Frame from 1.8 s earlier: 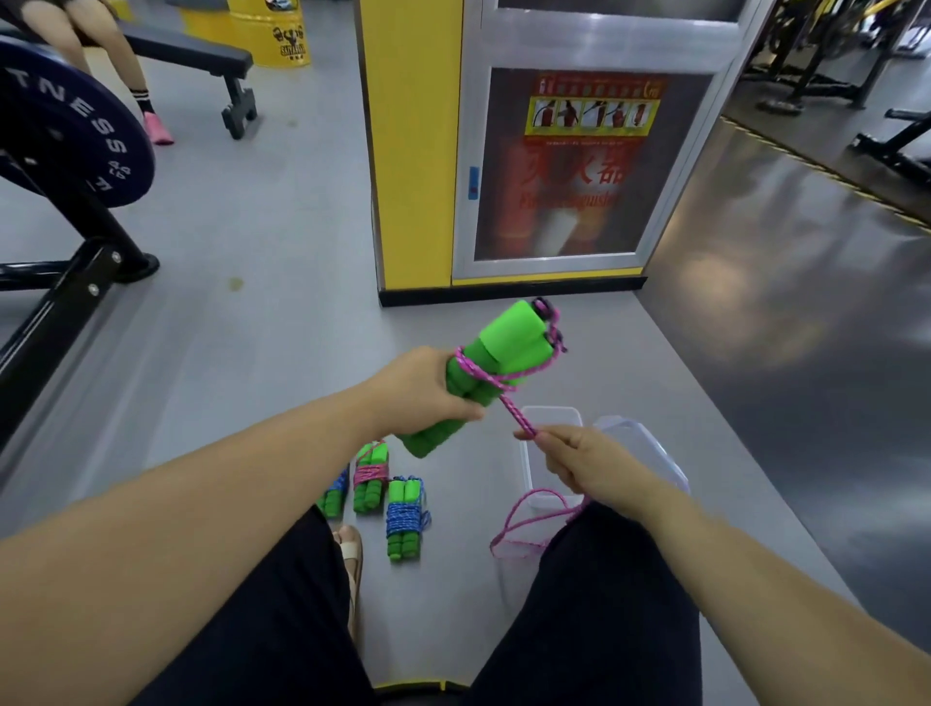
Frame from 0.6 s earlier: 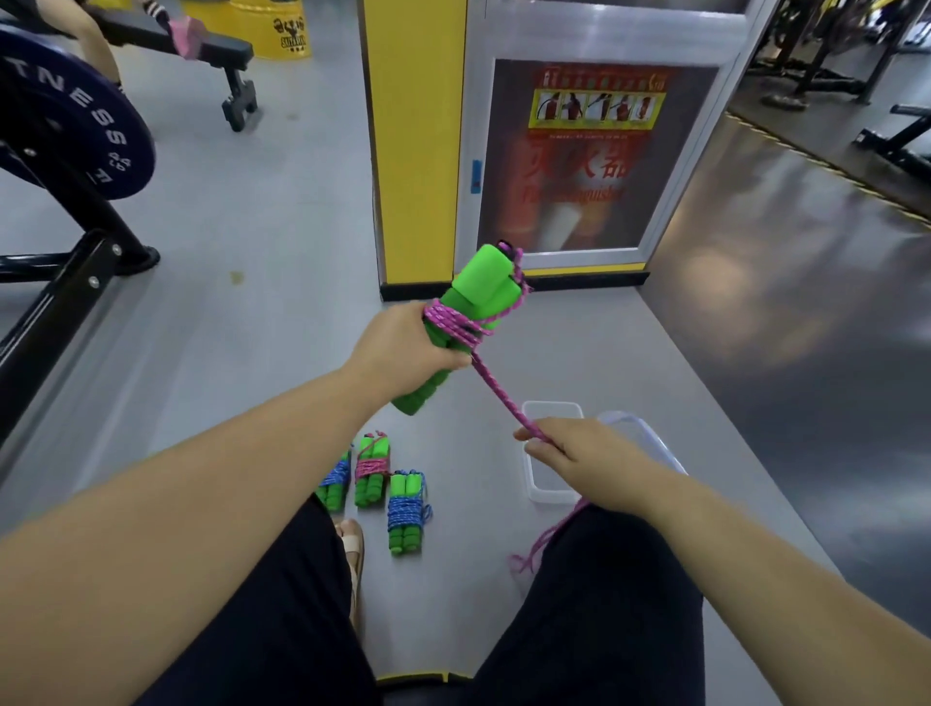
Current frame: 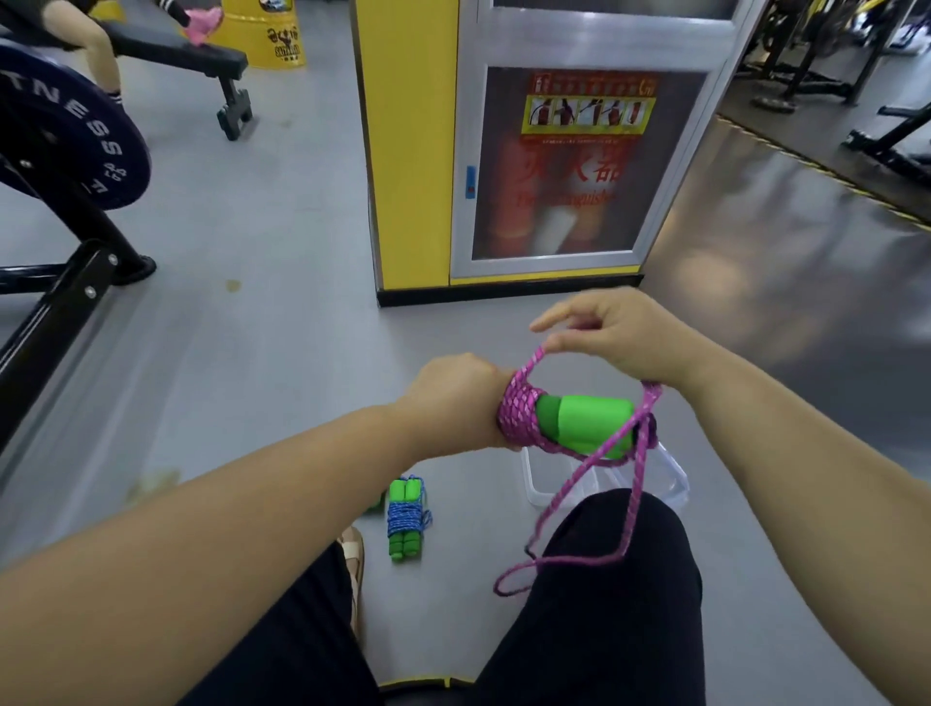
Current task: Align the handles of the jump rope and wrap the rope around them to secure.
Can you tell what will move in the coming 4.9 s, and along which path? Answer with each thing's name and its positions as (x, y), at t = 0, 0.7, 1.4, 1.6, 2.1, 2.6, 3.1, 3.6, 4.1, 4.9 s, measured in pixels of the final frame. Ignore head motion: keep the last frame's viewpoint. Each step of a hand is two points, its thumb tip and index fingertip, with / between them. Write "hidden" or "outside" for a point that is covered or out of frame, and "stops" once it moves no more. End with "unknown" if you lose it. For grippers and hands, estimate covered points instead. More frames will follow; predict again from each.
green-handled jump rope with magenta cord: (524, 412) (512, 382) (511, 363) (508, 361) (471, 370) (467, 363) (474, 362) (475, 411) (517, 427) (489, 429)
left hand: (529, 432)/(513, 397) (516, 408)/(541, 352) (528, 415)/(521, 395) (526, 405)/(518, 393) (499, 380)/(502, 407) (497, 379)/(507, 399) (487, 418)/(486, 409) (417, 404)/(423, 409) (490, 430)/(504, 401) (445, 416)/(468, 395)
right hand: (537, 339)/(529, 336) (555, 409)/(536, 407) (507, 372)/(499, 390) (503, 363)/(487, 368) (459, 423)/(514, 339) (463, 448)/(490, 349) (507, 412)/(501, 356) (509, 386)/(518, 388) (544, 403)/(534, 419) (522, 401)/(522, 395)

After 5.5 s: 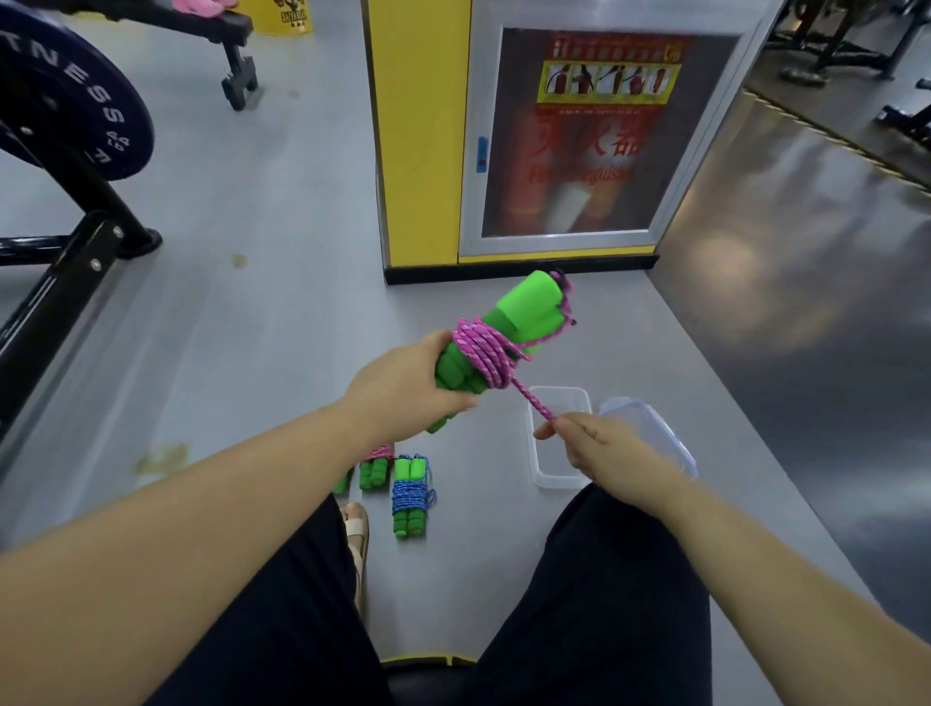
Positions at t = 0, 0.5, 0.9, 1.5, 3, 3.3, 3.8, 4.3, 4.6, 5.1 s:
green-handled jump rope with magenta cord: (486, 352) (528, 430) (561, 460) (538, 458) (499, 441) (504, 442) (500, 453) (495, 455) (502, 450) (500, 439)
left hand: (484, 392)/(474, 335) (490, 417)/(507, 387) (529, 468)/(540, 427) (511, 412)/(524, 376) (511, 427)/(510, 404) (516, 426)/(510, 399) (520, 445)/(511, 412) (514, 453)/(513, 417) (526, 446)/(519, 416) (525, 431)/(516, 407)
right hand: (552, 418)/(532, 440) (511, 422)/(526, 405) (538, 410)/(533, 411) (521, 396)/(535, 415) (518, 396)/(507, 385) (522, 395)/(516, 392) (525, 433)/(515, 419) (517, 432)/(511, 417) (522, 420)/(513, 416) (522, 401)/(520, 403)

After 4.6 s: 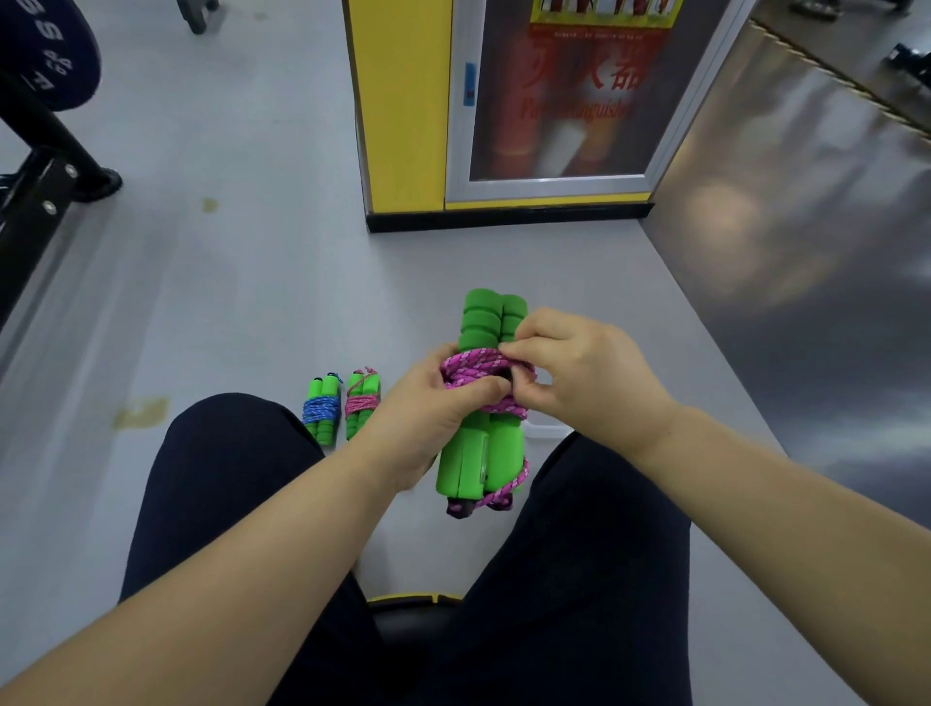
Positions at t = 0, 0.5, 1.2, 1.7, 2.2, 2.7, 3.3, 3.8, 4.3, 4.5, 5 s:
green-handled jump rope with magenta cord: (487, 393) (485, 382) (478, 380) (481, 382) (505, 388) (487, 388) (496, 406) (495, 389) (497, 401) (496, 389) (497, 398)
left hand: (513, 388)/(506, 358) (512, 372)/(503, 348) (491, 349)/(489, 332) (493, 350)/(499, 337) (517, 354)/(520, 342) (495, 354)/(502, 351) (513, 377)/(519, 368) (500, 353)/(510, 354) (510, 382)/(520, 371) (507, 370)/(520, 352) (504, 373)/(517, 357)
right hand: (509, 361)/(500, 358) (509, 342)/(507, 344) (494, 337)/(490, 343) (512, 339)/(513, 355) (521, 346)/(535, 373) (502, 350)/(515, 358) (515, 376)/(518, 393) (516, 366)/(512, 353) (508, 387)/(523, 391) (515, 373)/(524, 383) (519, 391)/(515, 384)

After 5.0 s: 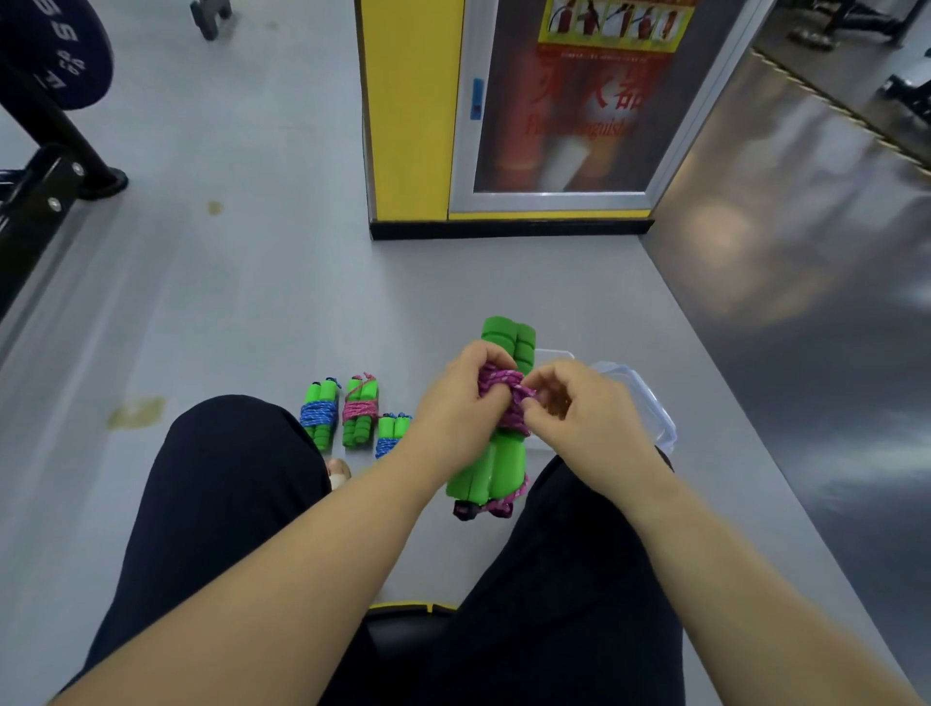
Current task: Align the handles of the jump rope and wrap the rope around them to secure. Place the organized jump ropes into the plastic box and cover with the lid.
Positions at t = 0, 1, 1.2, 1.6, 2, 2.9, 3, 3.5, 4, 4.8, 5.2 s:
green-handled jump rope with magenta cord: (500, 408) (509, 368) (502, 366) (514, 402) (521, 414) (515, 412) (516, 407) (498, 422) (487, 417) (516, 385) (565, 386)
left hand: (507, 382)/(521, 367) (502, 344)/(505, 323) (508, 342)/(512, 319) (518, 380)/(524, 348) (527, 400)/(537, 365) (522, 370)/(496, 347) (515, 365)/(495, 380) (483, 378)/(476, 405) (476, 388)/(462, 401) (525, 396)/(521, 371) (505, 387)/(499, 378)
right hand: (522, 401)/(518, 394) (587, 400)/(589, 388) (625, 370)/(614, 364) (552, 392)/(552, 385) (539, 388)/(539, 359) (541, 370)/(511, 379) (545, 352)/(513, 367) (524, 375)/(494, 396) (484, 340)/(489, 368) (514, 355)/(500, 381) (540, 392)/(559, 391)

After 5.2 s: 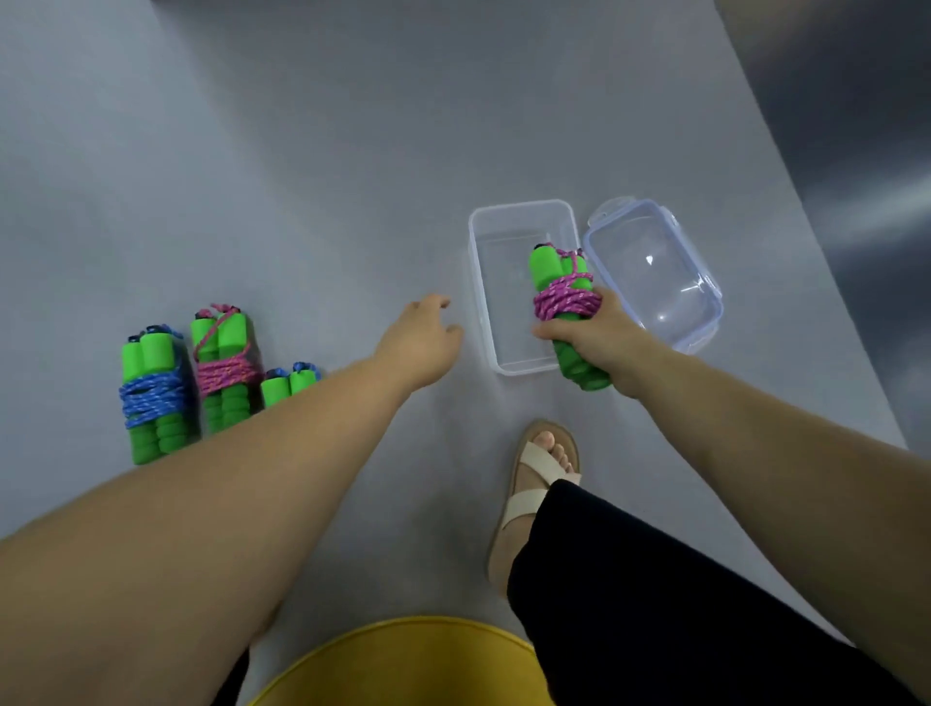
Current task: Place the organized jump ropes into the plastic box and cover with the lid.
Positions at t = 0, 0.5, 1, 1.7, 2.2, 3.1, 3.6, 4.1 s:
green-handled jump rope with magenta cord: (567, 303) (502, 301) (453, 359) stops
green-handled jump rope with blue cord: (295, 396) (295, 396) (295, 396) (308, 434) (375, 350) (492, 318) (492, 320) (491, 305)
clear plastic box: (528, 287) (527, 289) (475, 329) stops
left hand: (455, 322)/(444, 295) (483, 311)/(472, 284) (425, 361)/(419, 331) (280, 427)/(273, 411) (358, 341)/(356, 309) (458, 393)/(473, 351) (455, 394)/(472, 348) (454, 392)/(467, 343)
right hand: (523, 330)/(556, 304) (488, 315)/(522, 282) (461, 389)/(472, 341) (313, 418)/(340, 384) (394, 339)/(375, 319) (485, 347)/(495, 295) (473, 366)/(477, 297) (488, 352)/(478, 304)

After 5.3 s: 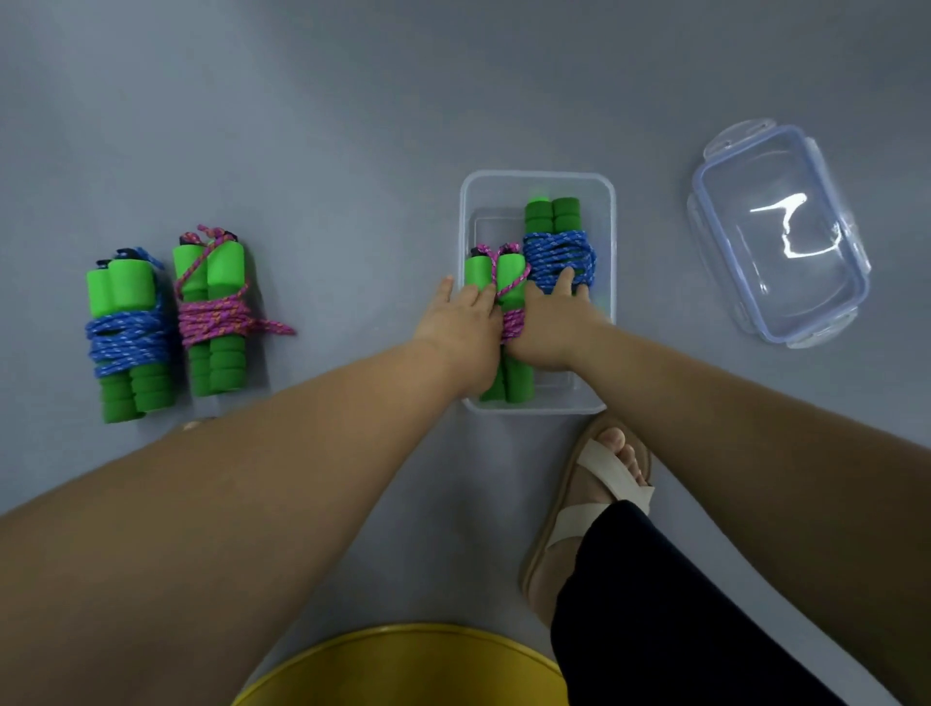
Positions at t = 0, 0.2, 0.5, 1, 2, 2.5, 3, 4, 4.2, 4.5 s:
green-handled jump rope with pink and orange cord: (214, 317) (214, 317) (214, 317) (234, 308) (589, 292) (601, 301) (596, 300) (601, 294) (610, 294) (622, 296)
green-handled jump rope with blue cord: (130, 339) (130, 339) (125, 333) (170, 318) (509, 273) (516, 272) (513, 273) (523, 267) (528, 281) (562, 197)
left hand: (498, 346)/(505, 294) (447, 310)/(457, 296) (148, 333)/(119, 301) (196, 327)/(183, 320) (528, 287)/(485, 231) (530, 289)/(491, 226) (537, 304)/(484, 218) (545, 247)/(495, 176) (560, 261)/(535, 245) (557, 228)/(562, 167)
right hand: (498, 338)/(520, 289) (443, 301)/(435, 255) (254, 352)/(281, 326) (223, 350)/(252, 325) (578, 317)/(608, 293) (600, 321)/(634, 297) (595, 320)/(630, 294) (600, 311)/(633, 288) (610, 317)/(639, 294) (623, 317)/(639, 302)

